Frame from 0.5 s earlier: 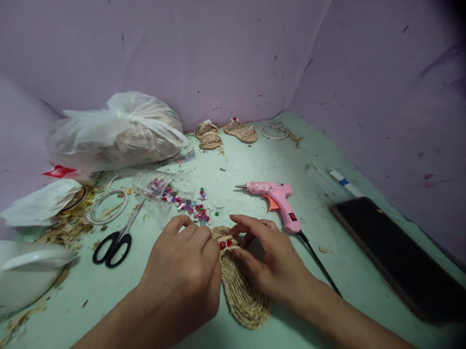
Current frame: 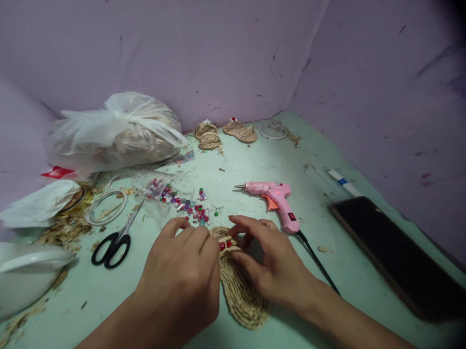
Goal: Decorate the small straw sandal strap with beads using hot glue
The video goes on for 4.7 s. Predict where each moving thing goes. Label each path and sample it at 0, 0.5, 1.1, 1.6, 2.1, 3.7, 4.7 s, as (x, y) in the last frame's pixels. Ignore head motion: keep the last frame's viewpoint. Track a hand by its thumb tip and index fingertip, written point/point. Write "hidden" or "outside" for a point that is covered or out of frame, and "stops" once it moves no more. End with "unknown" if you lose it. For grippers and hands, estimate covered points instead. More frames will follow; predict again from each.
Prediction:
woven straw sandal with red beads: (237, 277) (220, 257) (224, 257) (237, 263) stops
left hand: (213, 251)/(214, 264) (207, 245)/(210, 260) (208, 246)/(206, 259) (183, 252)/(183, 264) (197, 259)/(197, 268) (191, 238)/(200, 239) (198, 223)/(199, 228)
right hand: (240, 255)/(230, 221) (228, 245)/(215, 246) (234, 250)/(223, 248) (255, 227)/(237, 216) (259, 261)/(255, 264) (283, 238)/(304, 270) (281, 235)/(278, 244)

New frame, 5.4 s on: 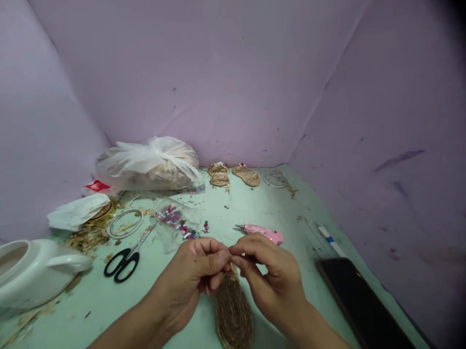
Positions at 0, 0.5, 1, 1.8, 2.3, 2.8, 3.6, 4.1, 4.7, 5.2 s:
pink hot glue gun: (269, 236) (269, 236) (272, 239) (279, 260) (281, 260) (284, 242) (259, 244) (298, 301) (287, 255) (287, 256)
small white bead: (230, 256) (218, 240) (204, 226) (213, 238) (215, 238) (219, 243) (234, 270) (204, 234) (212, 253) (211, 284)
left hand: (233, 250)/(226, 262) (224, 242)/(215, 252) (207, 228)/(204, 231) (214, 241)/(211, 243) (214, 241)/(212, 244) (221, 246)/(217, 252) (239, 270)/(229, 281) (202, 239)/(200, 239) (216, 253)/(214, 258) (213, 282)/(207, 293)
right hand: (238, 256)/(230, 260) (260, 239)/(255, 233) (275, 261)/(276, 257) (276, 286)/(264, 276) (275, 284)/(265, 276) (265, 267)/(265, 263) (233, 269)/(239, 266) (299, 324)/(284, 312) (299, 275)/(299, 268) (234, 288)/(231, 304)

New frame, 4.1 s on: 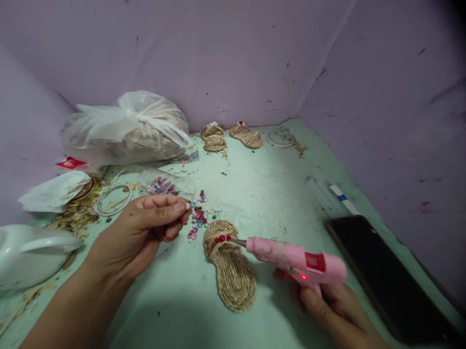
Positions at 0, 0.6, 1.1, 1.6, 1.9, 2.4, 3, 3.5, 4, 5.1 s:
pink hot glue gun: (304, 265) (293, 219) stops
small white bead: (189, 206) (206, 224) (207, 254) (211, 260) hidden hidden hidden hidden hidden hidden
left hand: (185, 211)/(184, 212) (209, 224)/(209, 228) (209, 253)/(204, 262) (215, 258)/(208, 269) (217, 257)/(210, 268) (217, 255)/(210, 266) (217, 254)/(210, 265) (215, 255)/(210, 266) (216, 254)/(210, 262) (214, 254)/(209, 262)
right hand: (305, 286)/(287, 273) (306, 238)/(304, 230) (231, 259)/(228, 274) (224, 269)/(229, 278) (229, 271)/(233, 281) (229, 264)/(235, 276) (227, 266)/(236, 280) (222, 268)/(226, 275) (223, 273)/(227, 275) (223, 271)/(225, 272)

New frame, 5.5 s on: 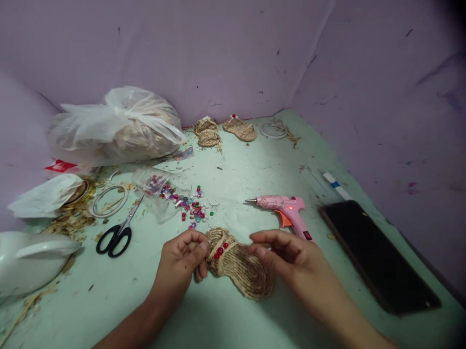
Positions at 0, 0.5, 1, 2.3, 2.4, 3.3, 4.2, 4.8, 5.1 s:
pink hot glue gun: (290, 208) (290, 208) (311, 216) (298, 257) (298, 256) (298, 254) (298, 254) (299, 200) (293, 201)
small white bead: hidden (213, 246) (217, 245) (214, 241) (213, 241) (214, 241) (214, 241) (211, 238) (219, 257)
left hand: (211, 241)/(207, 250) (207, 251)/(210, 256) (214, 251)/(218, 252) (216, 241)/(213, 248) (215, 241)/(213, 249) (215, 240)/(213, 248) (214, 241)/(212, 249) (213, 239)/(212, 246) (220, 256)/(219, 267)
right hand: (251, 250)/(248, 245) (292, 229)/(303, 222) (306, 244)/(295, 237) (303, 277)/(285, 266) (303, 277)/(285, 266) (303, 275)/(287, 264) (302, 274)/(287, 262) (302, 214)/(297, 219) (287, 235)/(279, 237)

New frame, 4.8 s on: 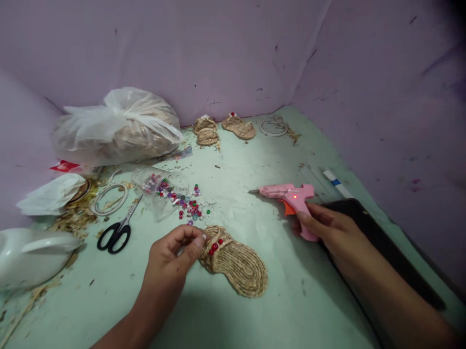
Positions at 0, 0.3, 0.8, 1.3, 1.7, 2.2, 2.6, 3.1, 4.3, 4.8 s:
small white bead: (204, 237) (209, 254) (212, 262) (237, 244) (233, 240) (228, 247) (230, 246) (230, 246) stops
left hand: (206, 237)/(205, 244) (209, 254)/(208, 265) (215, 263)/(209, 280) (210, 252)/(202, 259) (222, 256)/(216, 235) (222, 257)/(215, 233) (221, 260)/(214, 237) (222, 257)/(214, 236) (221, 257)/(213, 236) (221, 255)/(216, 229)
right hand: (297, 213)/(293, 218) (275, 234)/(267, 235) (221, 265)/(200, 270) (241, 247)/(233, 253) (236, 241)/(231, 243) (230, 247)/(225, 251) (230, 248)/(229, 250) (236, 244)/(228, 247) (240, 245)/(231, 246) (236, 244)/(229, 246)

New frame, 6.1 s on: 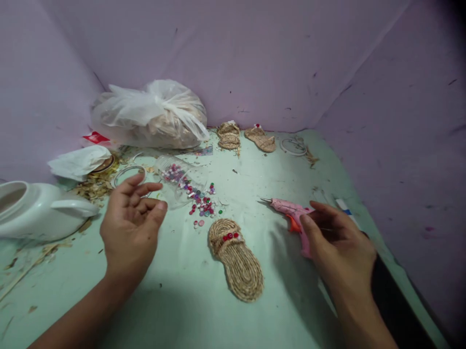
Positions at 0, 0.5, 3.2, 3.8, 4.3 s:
small white bead: hidden hidden hidden (245, 233) (227, 227)
left hand: (170, 203)/(149, 178) (190, 220)/(191, 219) (207, 196)/(213, 200) (250, 233)/(241, 240) (235, 230)/(223, 233)
right hand: (304, 215)/(309, 206) (280, 231)/(277, 222) unknown

